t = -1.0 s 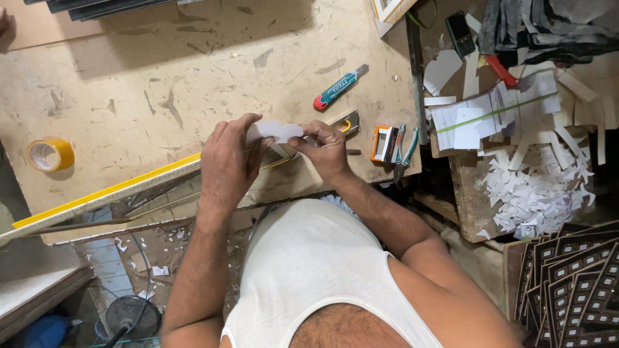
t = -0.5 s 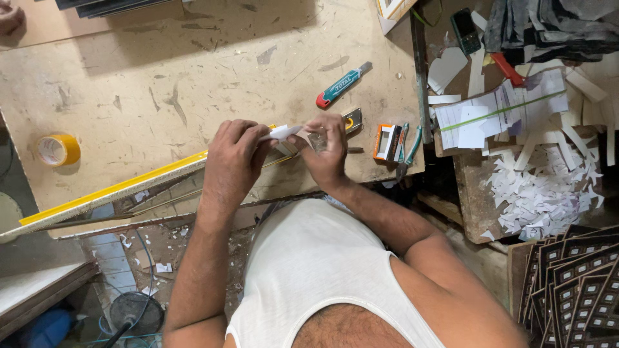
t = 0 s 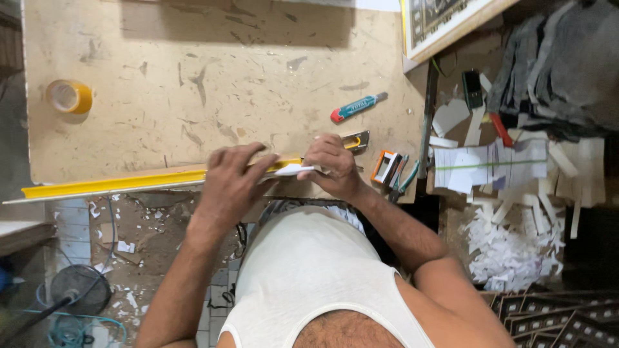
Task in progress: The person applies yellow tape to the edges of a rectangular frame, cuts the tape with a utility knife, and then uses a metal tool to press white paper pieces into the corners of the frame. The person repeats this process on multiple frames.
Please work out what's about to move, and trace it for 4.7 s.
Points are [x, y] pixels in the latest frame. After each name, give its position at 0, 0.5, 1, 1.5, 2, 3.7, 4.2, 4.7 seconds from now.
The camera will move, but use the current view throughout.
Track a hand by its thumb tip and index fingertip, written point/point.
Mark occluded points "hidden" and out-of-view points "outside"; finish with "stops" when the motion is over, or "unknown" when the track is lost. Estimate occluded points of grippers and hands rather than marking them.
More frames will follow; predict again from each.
rectangular frame with yellow tape: [160, 182] [187, 185] [181, 188] [180, 186] [179, 186] [7, 191] hidden hidden
metal staple gun with yellow handle: [354, 143] [354, 143] [354, 143] [337, 154] [308, 159] [337, 141] stops
white paper corner piece: [293, 169] [288, 163] [286, 149] [290, 151] [291, 150] hidden hidden hidden
left hand: [266, 183]/[266, 157] [220, 204]/[224, 179] [292, 166]/[286, 148] [292, 164]/[285, 153] [290, 161]/[285, 151] [54, 243]/[28, 202] unknown
right hand: [297, 179]/[308, 165] [296, 166]/[291, 162] [304, 164]/[287, 154] [338, 172]/[340, 152] [304, 166]/[314, 161] [217, 147]/[206, 127] [436, 125]/[444, 121] [454, 104]/[453, 105]

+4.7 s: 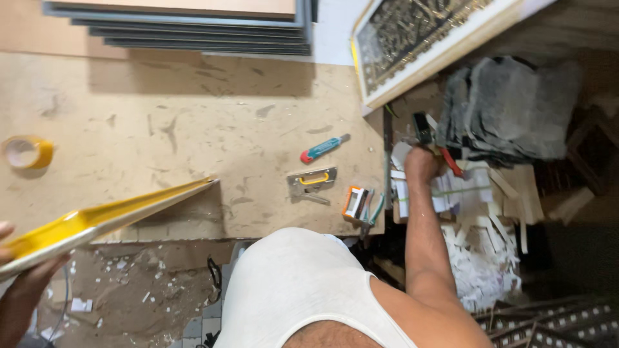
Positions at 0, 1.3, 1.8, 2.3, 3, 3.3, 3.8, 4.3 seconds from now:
rectangular frame with yellow tape: hidden outside outside [134, 239] [147, 206] [147, 207] [157, 218] [163, 214]
metal staple gun with yellow handle: [312, 183] [312, 183] [312, 183] [312, 183] [304, 182] [301, 184] [290, 201] [283, 207]
white paper corner piece: hidden [49, 194] outside [247, 239] [252, 214] [252, 214] [257, 210] [260, 207]
right hand: [409, 145]/[409, 146] [101, 193]/[117, 170] outside/[160, 327] [254, 235]/[250, 235] [279, 212]/[270, 195] [299, 206]/[298, 186] [283, 216]/[295, 207] [272, 218]/[286, 208]

